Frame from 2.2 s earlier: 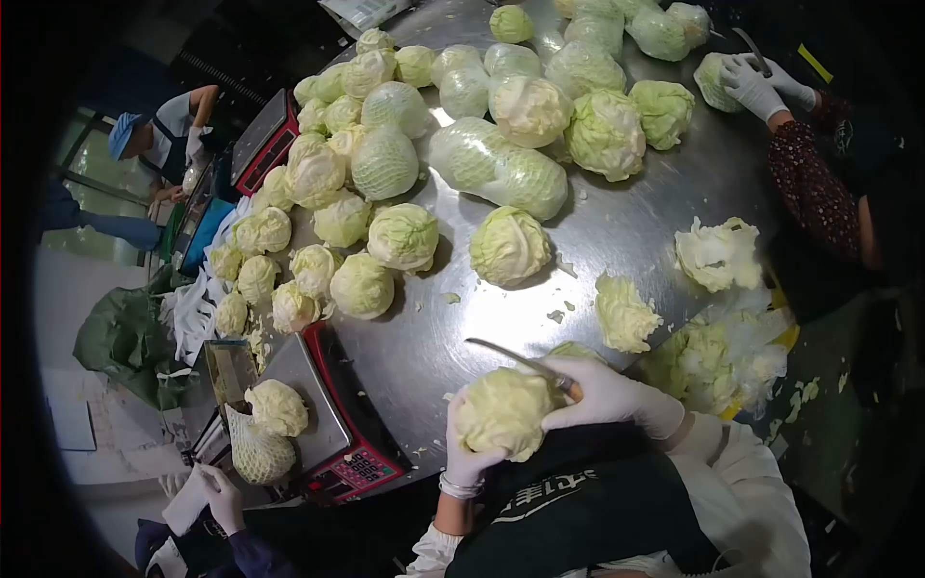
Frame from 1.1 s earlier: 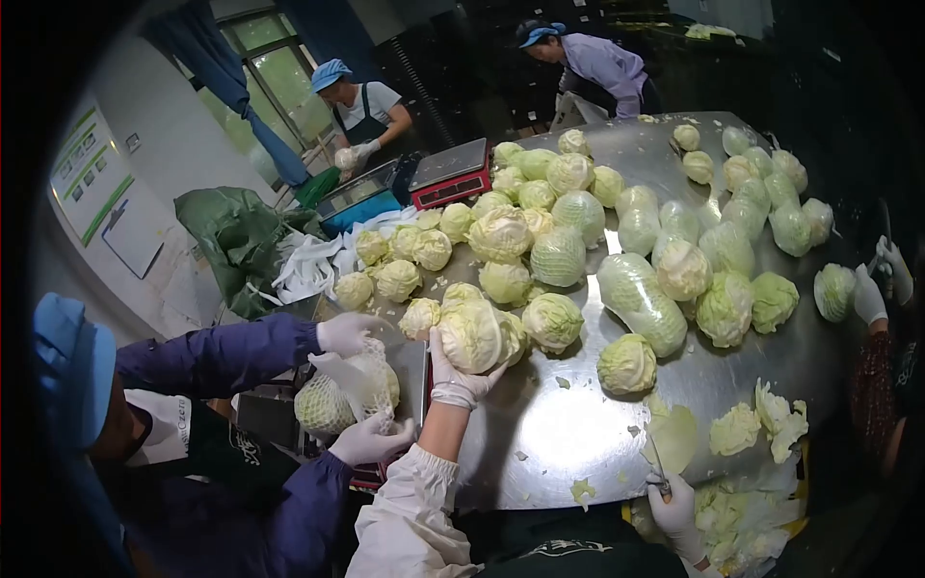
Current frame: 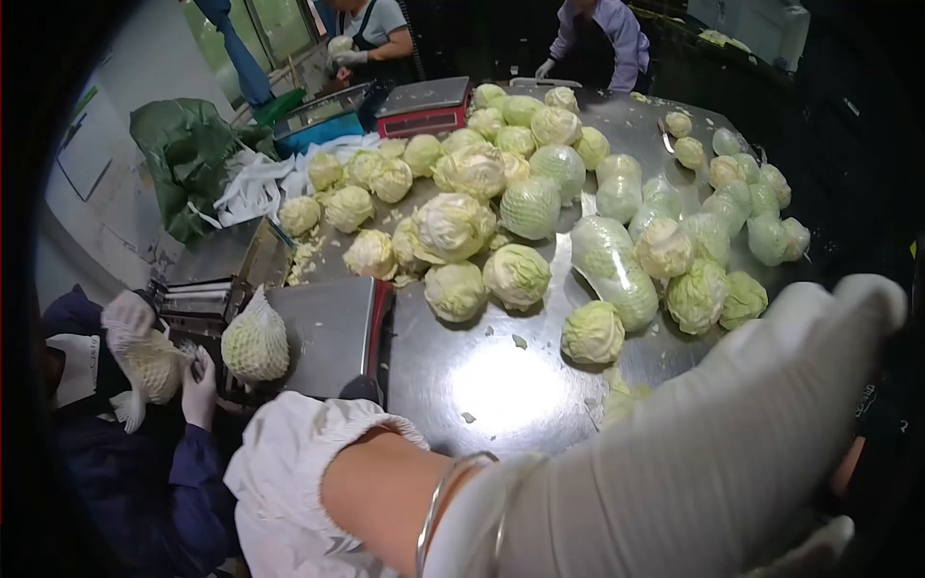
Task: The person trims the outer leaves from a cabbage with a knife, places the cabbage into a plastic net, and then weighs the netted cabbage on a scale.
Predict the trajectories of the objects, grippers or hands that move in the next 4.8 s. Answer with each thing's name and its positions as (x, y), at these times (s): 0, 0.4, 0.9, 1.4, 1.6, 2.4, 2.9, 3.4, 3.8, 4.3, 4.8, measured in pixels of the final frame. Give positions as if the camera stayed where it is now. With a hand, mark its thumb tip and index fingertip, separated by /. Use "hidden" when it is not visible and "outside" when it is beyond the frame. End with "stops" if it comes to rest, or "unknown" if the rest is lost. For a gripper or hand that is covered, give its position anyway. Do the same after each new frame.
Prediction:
curved trimming knife: (612, 445) (611, 444) (640, 430) (659, 429) (676, 425) (601, 426) (552, 424) (552, 439) (587, 428) (555, 443) (583, 409)
light green cabbage: (593, 332) (593, 332) (593, 332) (593, 332) (593, 332) (546, 409) (512, 443) (523, 439) (534, 448) (527, 448) (511, 452)
smooth green cabbage leaf: (624, 400) (632, 418) (634, 410) (648, 403) (656, 411) (668, 429) hidden hidden hidden hidden hidden
left hand: (714, 499)/(798, 330) (732, 512)/(826, 390) (739, 510)/(822, 404) (785, 495)/(843, 427) (780, 491)/(831, 423) (569, 421)/(543, 371) (528, 443)/(507, 409) (544, 439)/(515, 410) (555, 457)/(527, 425) (545, 464)/(526, 428) (521, 474)/(507, 435)
right hand: (610, 475)/(614, 458) (605, 465)/(611, 445) (627, 449)/(635, 435) (680, 435)/(683, 423) (659, 440)/(655, 430) (659, 441)/(673, 415) (561, 462)/(569, 429) (570, 482)/(572, 445) (588, 460)/(597, 429) (571, 472)/(578, 441) (588, 430)/(584, 417)

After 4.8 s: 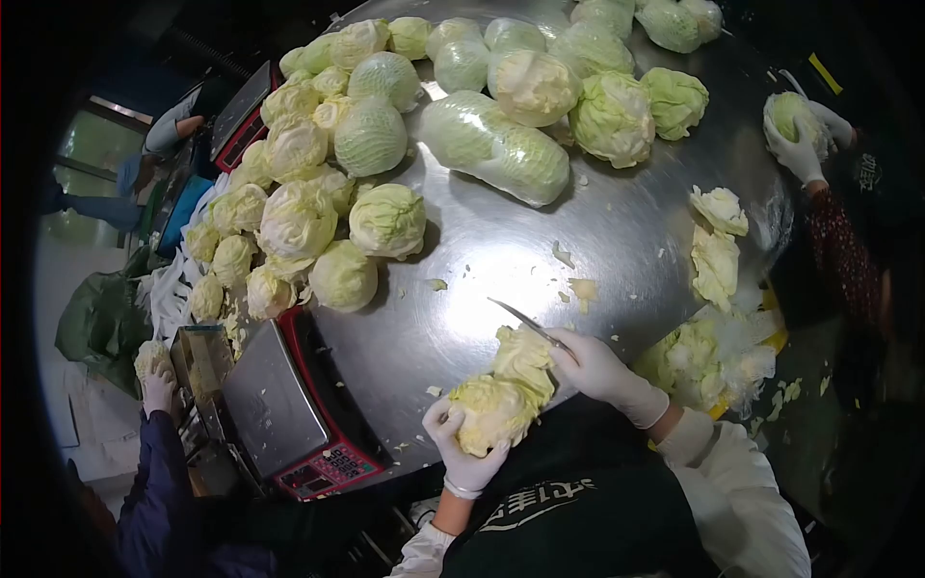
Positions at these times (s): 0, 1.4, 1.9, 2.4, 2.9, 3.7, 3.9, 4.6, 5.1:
curved trimming knife: (538, 328) (506, 392) (520, 396) (509, 369) (536, 319) (638, 308) (570, 355) (469, 380) (502, 383)
light green cabbage: (490, 412) (500, 407) (498, 403) (505, 405) (495, 422) (421, 423) (420, 411) (447, 414) (462, 422)
crinkled pale cabbage leaf: (523, 357) (666, 240) stops
left hand: (508, 437)/(462, 411) (533, 425)/(476, 399) (536, 420)/(473, 394) (540, 421)/(487, 395) (515, 454)/(490, 416) (393, 444)/(409, 400) (432, 434)/(388, 398) (449, 424)/(414, 405) (488, 439)/(423, 407)
right hand: (556, 350)/(546, 335) (537, 410)/(518, 369) (542, 413)/(523, 371) (530, 411)/(528, 372) (565, 348)/(572, 337) (639, 328)/(647, 287) (573, 377)/(567, 344) (484, 419)/(480, 399) (510, 415)/(507, 399)

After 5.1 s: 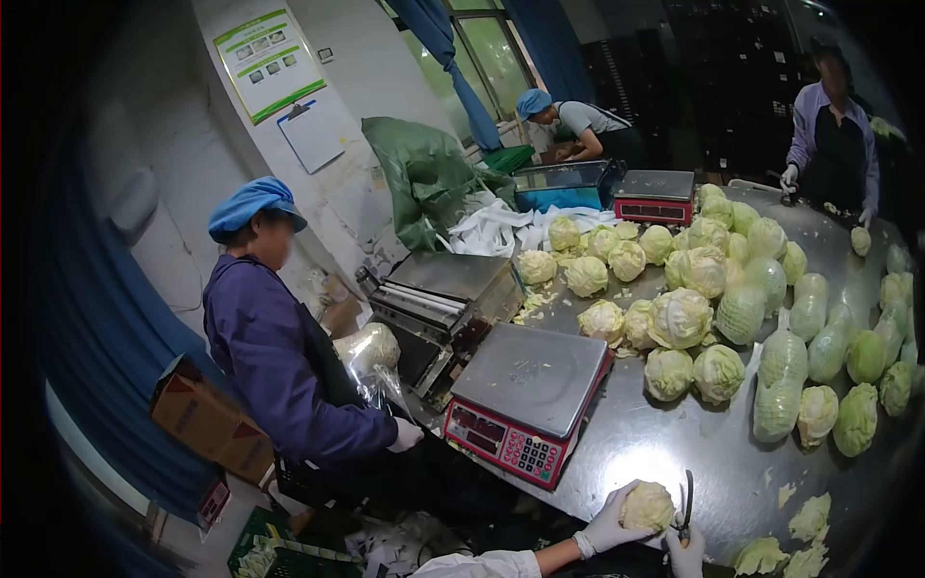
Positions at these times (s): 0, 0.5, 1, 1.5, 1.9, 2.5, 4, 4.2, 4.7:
curved trimming knife: (688, 510) (687, 510) (686, 511) (695, 509) (701, 507) (708, 483) (694, 502) (699, 500) (703, 500)
light green cabbage: (646, 509) (641, 505) (639, 508) (639, 508) (643, 501) hidden (685, 503) (693, 502) (655, 497)
left hand: (651, 530)/(640, 480) (644, 519)/(631, 480) (638, 522)/(626, 483) (635, 527)/(626, 484) (661, 493)/(659, 476) (668, 458)/(675, 463) (681, 529)/(687, 479) (687, 528)/(697, 476) (652, 527)/(655, 475)
right hand: (673, 530)/(675, 523) (673, 532)/(676, 522) (674, 537)/(684, 517) (680, 531)/(681, 525) (728, 512)/(731, 505) (875, 455)/(884, 441) (699, 526)/(715, 500) (702, 525)/(716, 503) (760, 523)/(765, 516)

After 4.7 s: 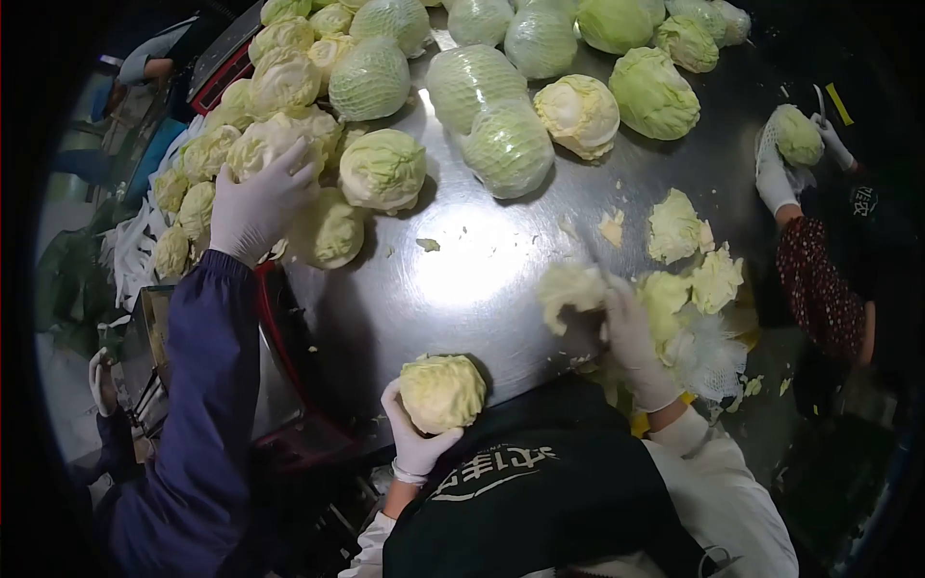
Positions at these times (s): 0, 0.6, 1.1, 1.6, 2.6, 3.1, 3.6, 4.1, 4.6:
curved trimming knife: (499, 353) (505, 356) (519, 311) hidden hidden (589, 242) (543, 282) (581, 261) (507, 305)
light green cabbage: (441, 393) (482, 353) (495, 351) (491, 340) (469, 372) (454, 379) (456, 354) (456, 337) (490, 361)
left hand: (476, 425)/(414, 370) (517, 382)/(480, 326) (522, 382)/(482, 312) (522, 375)/(477, 306) (501, 414)/(455, 350) (480, 413)/(425, 356) (427, 349)/(462, 324) (415, 335)/(468, 322) (437, 333)/(504, 333)
right hand: (607, 296)/(605, 278) (535, 376)/(528, 314) (535, 334)/(515, 299) (538, 331)/(523, 298) (533, 343)/(536, 282) (588, 291)/(596, 266) (539, 326)/(539, 303) (553, 342)/(530, 307) (520, 361)/(501, 295)

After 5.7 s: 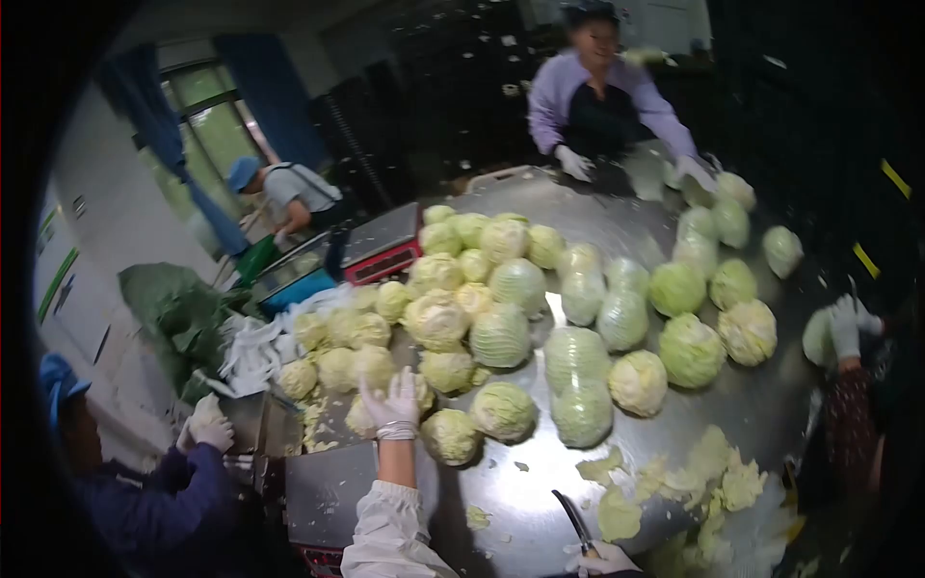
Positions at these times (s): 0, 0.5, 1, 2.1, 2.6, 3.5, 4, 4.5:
curved trimming knife: (575, 525) (653, 501) (700, 482) (553, 535) (548, 507) (554, 509) (539, 526) (556, 520)
yellowish cabbage: (637, 383) (645, 384) (656, 430) (525, 536) (529, 534) (534, 549) (526, 541) (497, 555)
left hand: (367, 375)/(392, 371) (649, 419)/(653, 357) (662, 456)/(665, 405) (534, 540)/(508, 519) (535, 539)/(512, 519) (544, 557)/(514, 527) (543, 550)/(512, 525) (507, 571)/(477, 537)
right hand: (586, 554)/(577, 547) (641, 532)/(637, 527) (669, 517)/(669, 502) (576, 558)/(584, 548) (567, 526)/(577, 522) (561, 530)/(559, 507) (558, 539)/(554, 515) (576, 538)/(567, 532)

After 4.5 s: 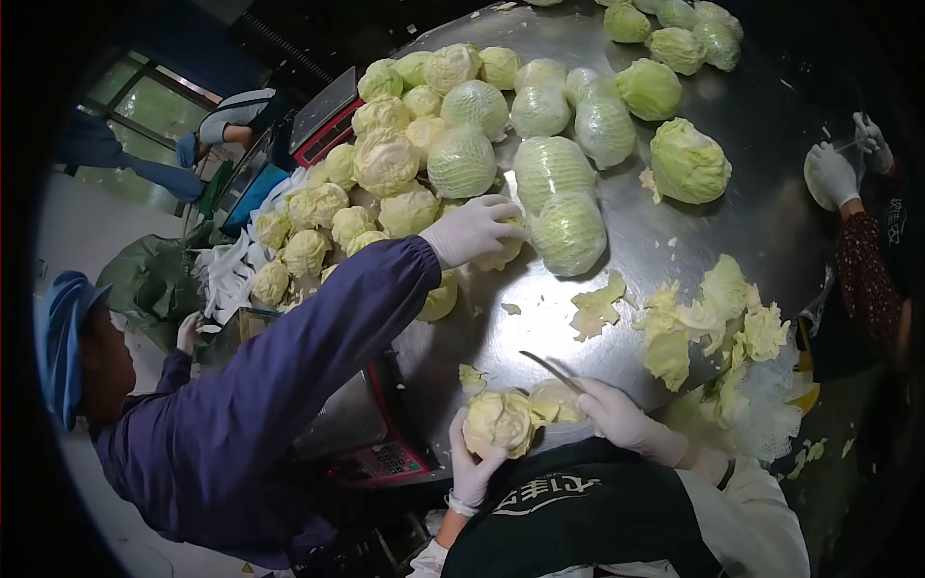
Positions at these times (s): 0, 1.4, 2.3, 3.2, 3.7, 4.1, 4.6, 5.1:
curved trimming knife: (556, 373) hidden (534, 383) (531, 390) (623, 300) (538, 402) (607, 334) (573, 281)
yellowish cabbage: (497, 425) (542, 405) (524, 419) (527, 399) (508, 422) (520, 424) (521, 428) (515, 431)
left hand: (509, 446)/(470, 406) (556, 437)/(518, 381) (512, 427)/(504, 406) (558, 417)/(498, 376) (530, 456)/(477, 406) (528, 456)/(512, 418) (517, 458)/(502, 427) (507, 458)/(498, 428)
right hand: (583, 395)/(571, 387) (566, 381)/(566, 365) (548, 422)/(543, 388) (562, 409)/(552, 367) (623, 327)/(622, 309) (549, 421)/(538, 386) (598, 363)/(603, 311) (586, 319)/(578, 298)

